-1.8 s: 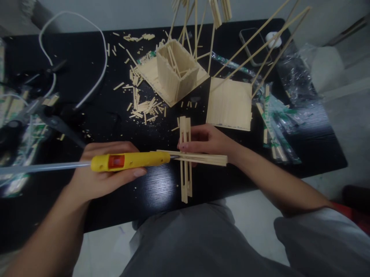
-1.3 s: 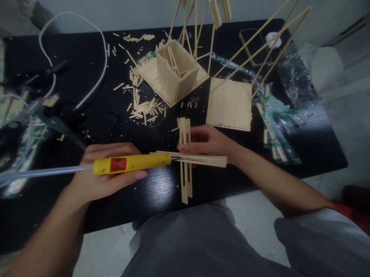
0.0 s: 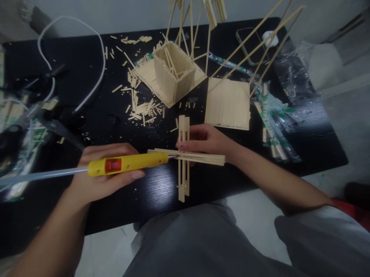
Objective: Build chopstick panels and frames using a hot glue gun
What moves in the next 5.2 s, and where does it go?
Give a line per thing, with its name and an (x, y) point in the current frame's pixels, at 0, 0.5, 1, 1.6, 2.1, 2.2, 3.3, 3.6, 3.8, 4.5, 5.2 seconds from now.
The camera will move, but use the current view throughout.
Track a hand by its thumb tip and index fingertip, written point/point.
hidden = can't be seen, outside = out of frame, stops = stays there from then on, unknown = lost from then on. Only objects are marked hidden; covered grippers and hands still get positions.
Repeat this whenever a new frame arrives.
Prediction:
yellow hot glue gun: (128, 163) (124, 164) (129, 162) (128, 164) (130, 168) (130, 168) (126, 169) (130, 168) (119, 165) (121, 158) (124, 158)
cross-shaped chopstick frame: (184, 156) (184, 154) (184, 157) (184, 161) (184, 161) (184, 161) (185, 159) (184, 154) (180, 145) (174, 135) (174, 135)
left hand: (144, 169)/(138, 169) (143, 169)/(136, 169) (145, 168)/(138, 169) (146, 172)/(136, 171) (148, 175)/(139, 170) (148, 175)/(136, 171) (146, 177)/(135, 173) (147, 175)/(138, 169) (138, 168)/(133, 167) (140, 160)/(133, 161) (141, 159)/(133, 161)
right hand: (176, 151)/(179, 149) (177, 149)/(179, 147) (177, 152)/(179, 150) (177, 156)/(177, 152) (175, 156)/(177, 153) (175, 158)/(178, 154) (177, 155)/(177, 151) (178, 147)/(179, 145) (180, 137)/(178, 138) (181, 135)/(180, 130) (185, 128)/(181, 129)

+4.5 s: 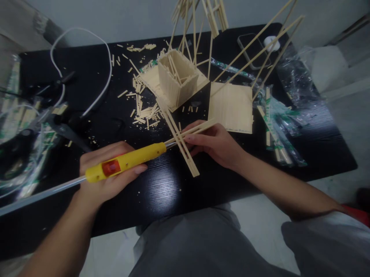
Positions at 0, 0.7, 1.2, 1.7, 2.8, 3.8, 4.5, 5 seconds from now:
yellow hot glue gun: (127, 161) (129, 161) (129, 161) (129, 161) (133, 160) (133, 160) (132, 167) (137, 164)
left hand: (144, 163)/(138, 164) (146, 162)/(138, 164) (146, 163)/(137, 165) (146, 163)/(139, 164) (149, 163)/(140, 160) (148, 162)/(143, 158) (150, 165)/(144, 163) (152, 163)/(143, 165)
right hand: (184, 139)/(183, 134) (188, 132)/(185, 132) (189, 132)/(184, 133) (188, 132)/(183, 133) (187, 130)/(193, 127) (185, 130)/(187, 135) (185, 133)/(181, 141) (182, 140)/(180, 143)

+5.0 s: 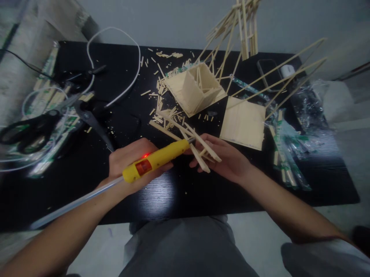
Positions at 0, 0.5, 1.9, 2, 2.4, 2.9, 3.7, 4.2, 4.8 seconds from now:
yellow hot glue gun: (157, 159) (155, 159) (146, 156) (150, 157) (150, 158) (150, 157) (151, 156) (151, 158) (153, 159)
cross-shaped chopstick frame: (192, 140) (192, 139) (192, 133) stops
left hand: (170, 161)/(161, 161) (169, 160)/(158, 161) (160, 156)/(158, 153) (164, 158)/(160, 156) (164, 159)/(158, 158) stops
right hand: (203, 144)/(199, 147) (203, 145)/(199, 146) (205, 139)/(193, 137) (206, 139)/(194, 138) (207, 138)/(198, 146) (204, 139)/(200, 149) (202, 141)/(199, 148) (202, 142)/(197, 145) (201, 142)/(197, 143)

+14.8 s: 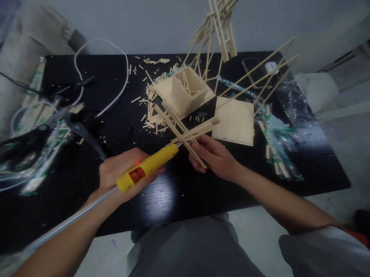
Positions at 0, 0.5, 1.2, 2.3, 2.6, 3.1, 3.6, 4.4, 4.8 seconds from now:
yellow hot glue gun: (148, 165) (146, 168) (148, 169) (149, 169) (148, 169) (149, 169) (142, 167) (138, 164) (141, 162)
left hand: (162, 167)/(153, 167) (161, 167)/(153, 168) (159, 167)/(153, 166) (162, 169)/(155, 162) (161, 168)/(155, 162) (162, 170)/(156, 162) (156, 167)/(152, 163) (153, 163)/(151, 161) (155, 163)/(152, 162)
right hand: (191, 143)/(190, 149) (191, 145)/(193, 149) (192, 145)/(193, 148) (191, 145)/(191, 149) (193, 141)/(193, 149) (191, 142)/(192, 151) (193, 137)/(192, 148) (190, 147)/(183, 152) (192, 146)/(180, 157)

